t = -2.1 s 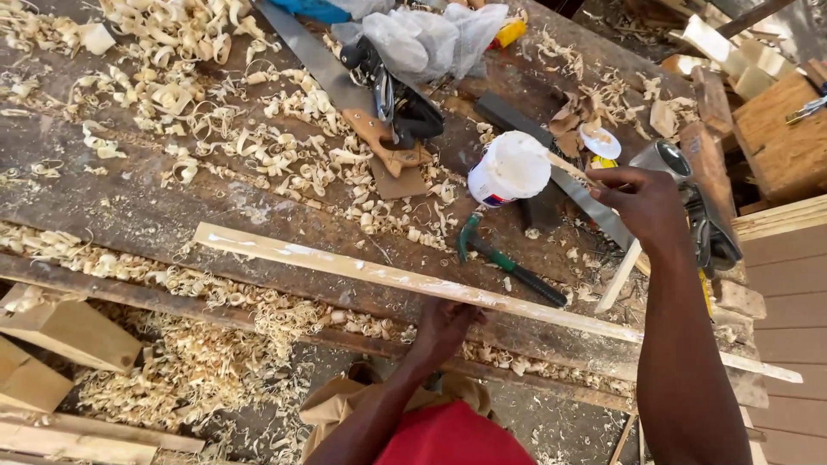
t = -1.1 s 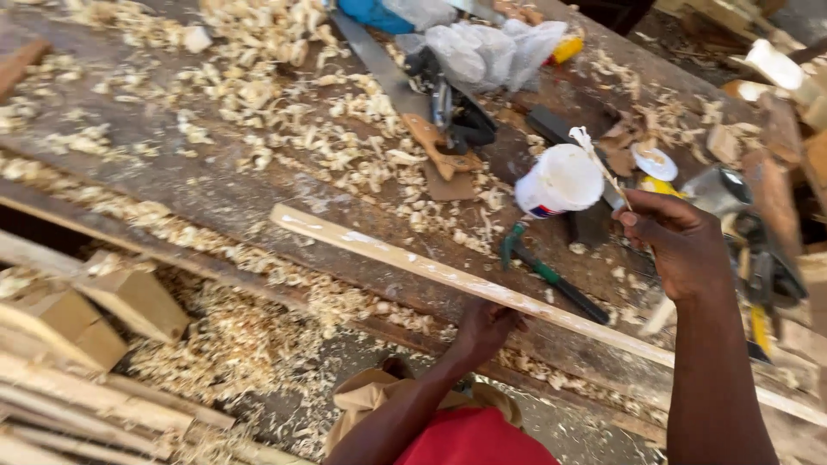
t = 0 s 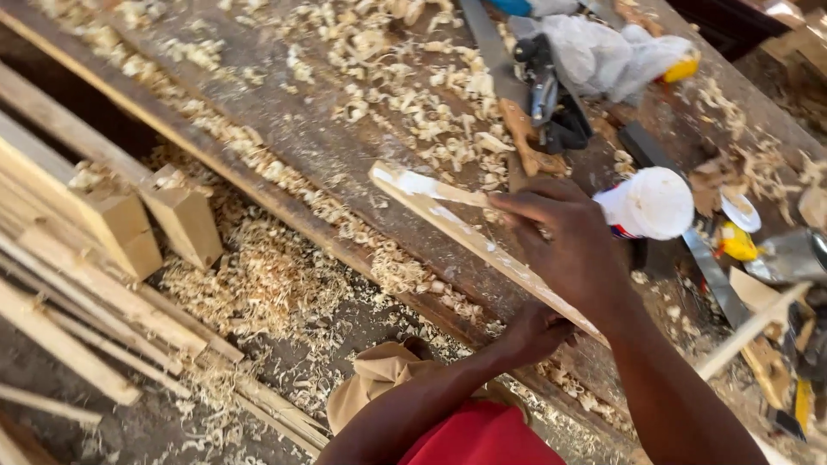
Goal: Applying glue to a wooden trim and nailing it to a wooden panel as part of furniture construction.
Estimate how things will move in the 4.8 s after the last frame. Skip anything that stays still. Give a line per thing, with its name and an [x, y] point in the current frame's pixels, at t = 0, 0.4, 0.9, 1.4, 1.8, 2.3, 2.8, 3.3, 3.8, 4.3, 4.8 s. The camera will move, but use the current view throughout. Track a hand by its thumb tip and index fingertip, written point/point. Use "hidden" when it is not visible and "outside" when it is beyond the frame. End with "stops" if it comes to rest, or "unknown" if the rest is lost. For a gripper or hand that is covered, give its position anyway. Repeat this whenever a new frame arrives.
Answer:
long thin wooden trim strip: [558, 304] [563, 310] [567, 315] [568, 311] [567, 305] [505, 263] [522, 275] [533, 284] [565, 307] stops
small wooden glue spreader stick: [463, 196] [440, 180] [428, 175] [446, 185] [464, 197] [440, 187] [480, 211] [510, 237] [561, 271] [576, 285] [578, 304]
left hand: [570, 325]/[580, 334] [571, 324]/[580, 329] [569, 322]/[579, 329] [571, 323]/[580, 334] [570, 321]/[579, 333] [567, 322]/[575, 332] [568, 326]/[571, 339] [566, 327]/[551, 339] [571, 323]/[578, 334] [577, 321]/[583, 321] [574, 322]/[584, 321]
right hand: [507, 218]/[488, 200] [503, 208]/[463, 175] [494, 197]/[447, 169] [511, 211]/[462, 179] [525, 218]/[482, 196] [493, 211]/[460, 177] [538, 239]/[500, 205] [568, 286]/[537, 240] [607, 314]/[576, 273] [632, 326]/[600, 282] [627, 347]/[609, 313]

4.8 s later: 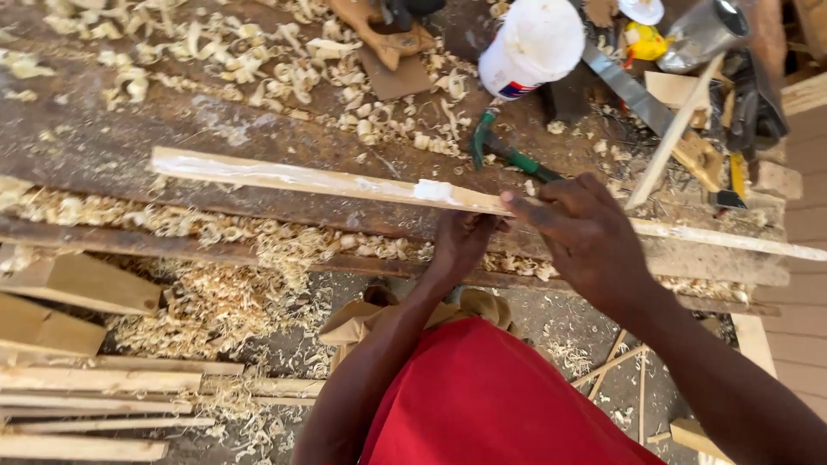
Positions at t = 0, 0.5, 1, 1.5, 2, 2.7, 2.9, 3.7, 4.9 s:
long thin wooden trim strip: [486, 203] [488, 205] [494, 203] [513, 207] [514, 204] [502, 207] [500, 208] [503, 203] [510, 203]
small wooden glue spreader stick: [478, 201] [482, 208] [561, 228] [610, 249] [564, 248] [498, 241] [455, 232] [367, 226] [385, 196]
left hand: [494, 213]/[504, 207] [490, 217]/[495, 195] [498, 215]/[509, 205] [506, 214]/[514, 217] [502, 213]/[514, 218] [500, 217]/[501, 220] [493, 216]/[490, 214] [490, 214]/[495, 216] [483, 220]/[481, 208]
right hand: [542, 223]/[509, 199] [538, 234]/[512, 216] [600, 260]/[587, 239] [613, 291]/[609, 275] [574, 299]/[576, 262] [508, 295]/[501, 254] [473, 293]/[460, 249] [405, 294]/[385, 233] [406, 266]/[392, 206]

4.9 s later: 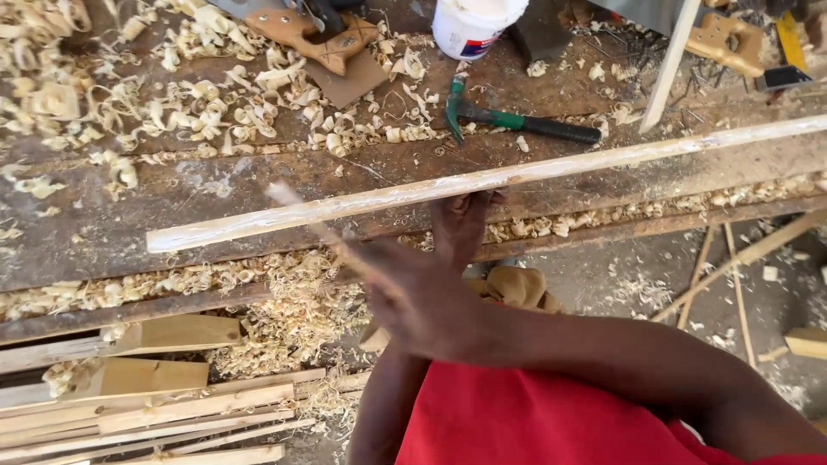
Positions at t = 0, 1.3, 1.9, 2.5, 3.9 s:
long thin wooden trim strip: [491, 178] [489, 191] [496, 187] [510, 188] [545, 179]
small wooden glue spreader stick: [327, 235] [470, 242] [559, 218] [631, 210] [734, 173]
left hand: [469, 204]/[463, 193] [478, 213]/[481, 205] [470, 208]/[477, 204] [481, 207]/[487, 208] [471, 200]/[480, 211]
right hand: [370, 292]/[334, 244] [501, 296]/[481, 254] [584, 274]/[571, 225] [637, 258]/[622, 230] [751, 213]/[744, 176]

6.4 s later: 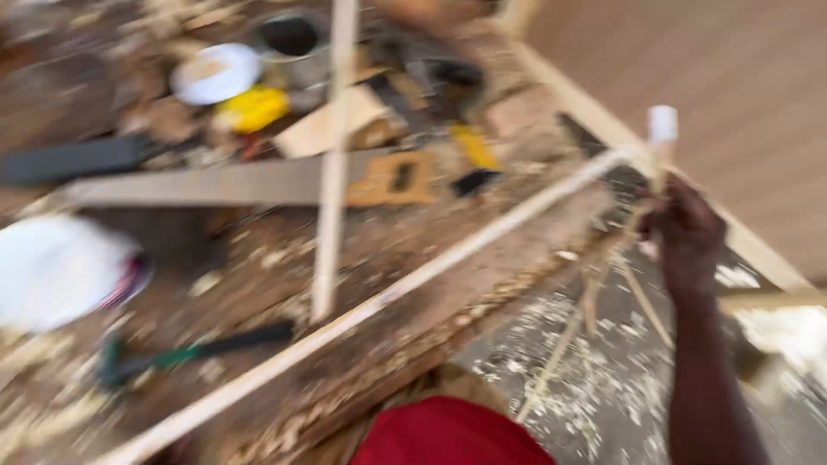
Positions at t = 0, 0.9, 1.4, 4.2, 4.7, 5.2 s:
long thin wooden trim strip: [310, 346] [155, 460] [165, 451] hidden [308, 334] [299, 334]
small wooden glue spreader stick: [659, 168] [66, 276] [33, 292] [649, 196] [625, 203] [621, 199]
left hand: [233, 442]/[232, 441] outside outside unknown
right hand: [651, 212]/[651, 181] [65, 262]/[56, 261] [33, 293]/[29, 293] [664, 207]/[656, 192] [652, 218]/[636, 201] [634, 232]/[618, 211]

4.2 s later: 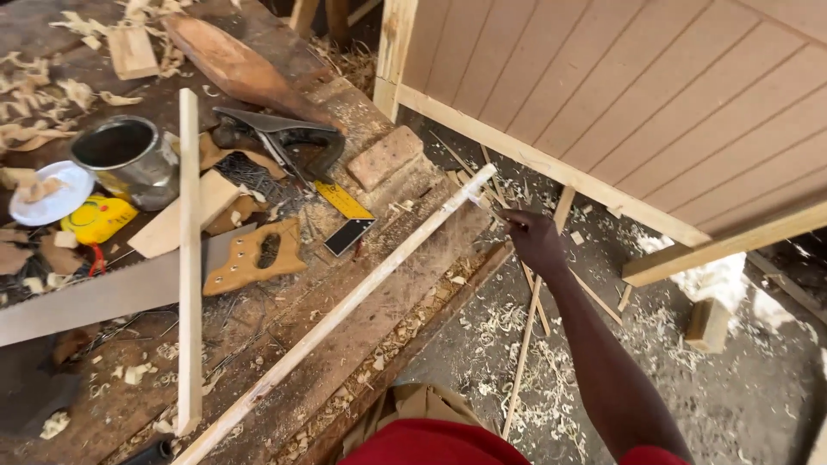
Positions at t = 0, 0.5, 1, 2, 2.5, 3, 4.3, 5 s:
long thin wooden trim strip: hidden [209, 436] [206, 438] outside hidden hidden hidden [697, 181]
small wooden glue spreader stick: [495, 214] [474, 227] [464, 226] outside outside outside hidden hidden
green claw hammer with black grip: [145, 456] [145, 456] [145, 456] [145, 456] [85, 446] [123, 387] [670, 457] [733, 329]
right hand: [507, 222]/[497, 210] [496, 236]/[480, 224] [480, 254]/[464, 238] outside outside outside outside [772, 261]/outside

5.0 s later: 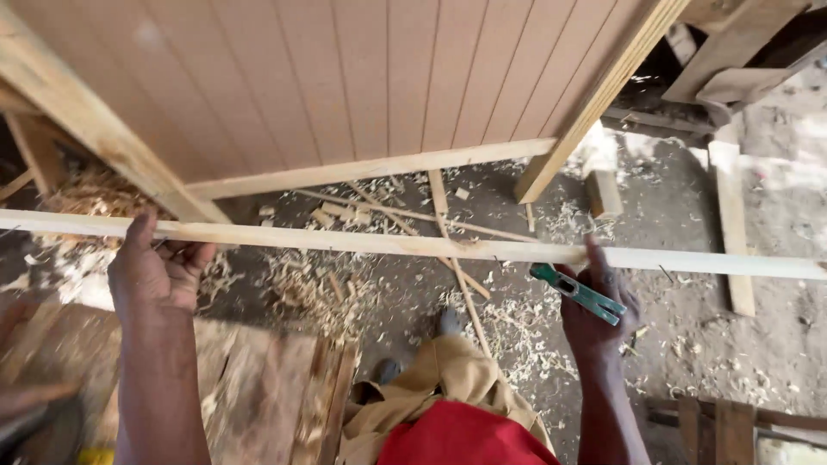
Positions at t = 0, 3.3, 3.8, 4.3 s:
long thin wooden trim strip: [439, 247] outside outside outside
green claw hammer with black grip: [584, 300] hidden hidden outside
left hand: [150, 213]/[159, 217] outside outside outside

